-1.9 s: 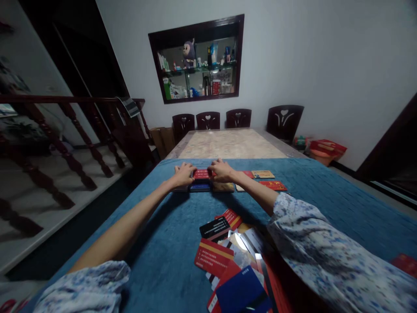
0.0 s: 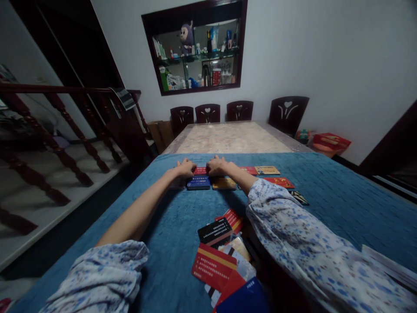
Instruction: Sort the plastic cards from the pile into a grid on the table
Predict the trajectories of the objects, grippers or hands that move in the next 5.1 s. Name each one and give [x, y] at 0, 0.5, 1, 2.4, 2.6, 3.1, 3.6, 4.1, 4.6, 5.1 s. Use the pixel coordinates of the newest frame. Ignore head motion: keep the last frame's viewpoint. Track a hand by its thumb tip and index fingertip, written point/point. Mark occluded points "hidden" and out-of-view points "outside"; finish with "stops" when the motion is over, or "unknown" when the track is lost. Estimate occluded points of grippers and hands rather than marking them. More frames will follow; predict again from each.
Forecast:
black card with white lettering: [215, 231] [215, 231] [215, 231] [213, 230] [213, 229] [212, 221] [208, 219] [209, 218] [208, 213] [206, 213]
left hand: [190, 176]/[195, 173] [191, 172]/[198, 166] [193, 177]/[199, 176] [193, 230]/[211, 230] [190, 233]/[212, 232] [194, 227]/[211, 226] [202, 232]/[206, 220] [200, 226]/[205, 223] [193, 214]/[200, 212] [190, 215]/[200, 211]
right hand: [210, 174]/[209, 172] [208, 173]/[207, 167] [215, 174]/[212, 176] [226, 220]/[222, 226] [225, 223]/[224, 229] [225, 223]/[216, 221] [223, 225]/[216, 218] [223, 220]/[215, 215] [223, 208]/[214, 206] [224, 212]/[211, 204]

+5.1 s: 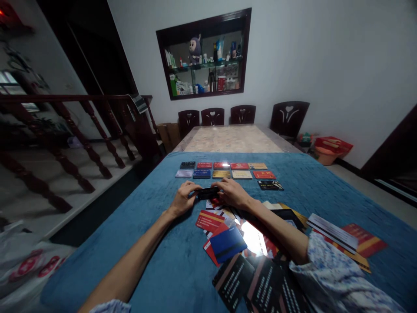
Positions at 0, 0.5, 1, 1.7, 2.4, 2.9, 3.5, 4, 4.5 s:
black card with white lettering: [207, 193] [208, 192] [207, 192] [209, 192] [201, 186] [194, 180] [189, 172] [187, 167] [187, 164]
left hand: [195, 193]/[202, 191] [197, 199]/[203, 190] [199, 200]/[203, 188] [200, 200]/[203, 188] [190, 194]/[197, 184] [185, 186]/[192, 178] [181, 179]/[187, 171] [179, 173]/[185, 167] [180, 170]/[185, 165]
right hand: [220, 193]/[211, 188] [221, 196]/[211, 187] [218, 197]/[212, 184] [218, 198]/[212, 185] [209, 194]/[207, 183] [203, 187]/[200, 176] [196, 179]/[196, 171] [193, 173]/[193, 166] [192, 170]/[193, 165]

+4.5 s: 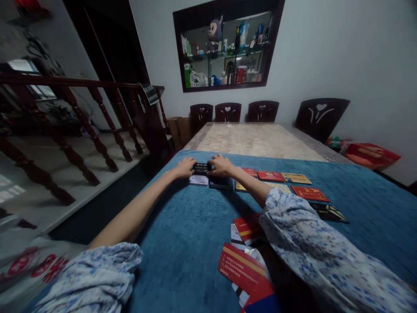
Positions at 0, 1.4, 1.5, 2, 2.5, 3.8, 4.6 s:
left hand: [191, 172]/[198, 166] [194, 170]/[199, 168] [194, 171]/[200, 166] [193, 169]/[198, 164] [198, 171]/[199, 174] [238, 219]/[241, 221] [243, 230]/[240, 221]
right hand: [207, 173]/[208, 167] [208, 173]/[210, 169] [208, 173]/[210, 169] [209, 171]/[210, 165] [215, 168]/[215, 170] [254, 212]/[250, 212] [260, 228]/[252, 218]

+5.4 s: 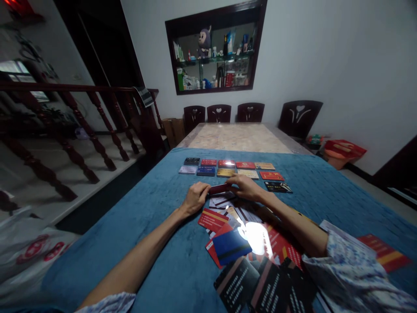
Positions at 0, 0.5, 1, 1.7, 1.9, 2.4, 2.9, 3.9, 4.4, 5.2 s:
red card with gold stripe: [219, 189] [218, 188] [219, 186] [219, 186] [218, 186] [221, 184] [223, 178] [227, 162] stops
left hand: [208, 187]/[211, 191] [204, 189]/[211, 184] [208, 195]/[212, 183] [209, 194]/[212, 180] [210, 194]/[213, 180] [212, 191]/[215, 179] [212, 185]/[218, 176] [218, 167]/[221, 163] [220, 164]/[222, 162] [219, 165]/[220, 165]
right hand: [228, 188]/[225, 189] [228, 189]/[219, 182] [228, 189]/[220, 179] [228, 192]/[219, 179] [227, 192]/[221, 179] [228, 191]/[224, 179] [229, 186]/[229, 178] [233, 168]/[234, 164] stops

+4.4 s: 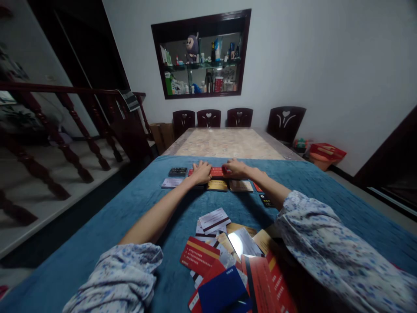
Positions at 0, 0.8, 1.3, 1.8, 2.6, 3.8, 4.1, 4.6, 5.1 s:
pale lavender card with dark stripe: [214, 221] [214, 221] [214, 221] [214, 221] [214, 221] [212, 220] [213, 219] [214, 218] [210, 209]
left hand: [209, 176]/[212, 173] [210, 176]/[211, 176] [209, 177]/[210, 176] [209, 177]/[213, 172] [206, 186]/[211, 187] [209, 229]/[210, 224] [211, 232]/[211, 221] [209, 228]/[210, 221] [199, 211]/[204, 213]
right hand: [225, 177]/[224, 173] [224, 178]/[224, 175] [224, 177]/[225, 176] [224, 177]/[222, 170] [228, 182]/[225, 184] [226, 220]/[218, 214] [227, 225]/[218, 216] [226, 221]/[218, 215] [219, 205]/[216, 206]

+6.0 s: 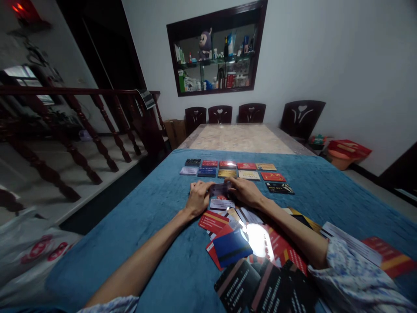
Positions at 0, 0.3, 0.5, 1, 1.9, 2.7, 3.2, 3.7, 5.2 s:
pale lavender card with dark stripe: [220, 189] [221, 188] [222, 188] [220, 187] [216, 187] [200, 184] [191, 175] [187, 172] [190, 171]
left hand: [209, 192]/[216, 186] [210, 195]/[216, 184] [210, 195]/[215, 183] [212, 196]/[215, 181] [206, 195]/[213, 183] [189, 189]/[198, 179] [179, 181]/[189, 173] [177, 177]/[186, 171] [179, 175]/[187, 173]
right hand: [230, 190]/[224, 182] [232, 192]/[223, 182] [232, 192]/[222, 181] [230, 191]/[223, 179] [226, 196]/[222, 183] [207, 191]/[208, 182] [196, 183]/[199, 175] [192, 178]/[194, 171] [196, 175]/[196, 170]

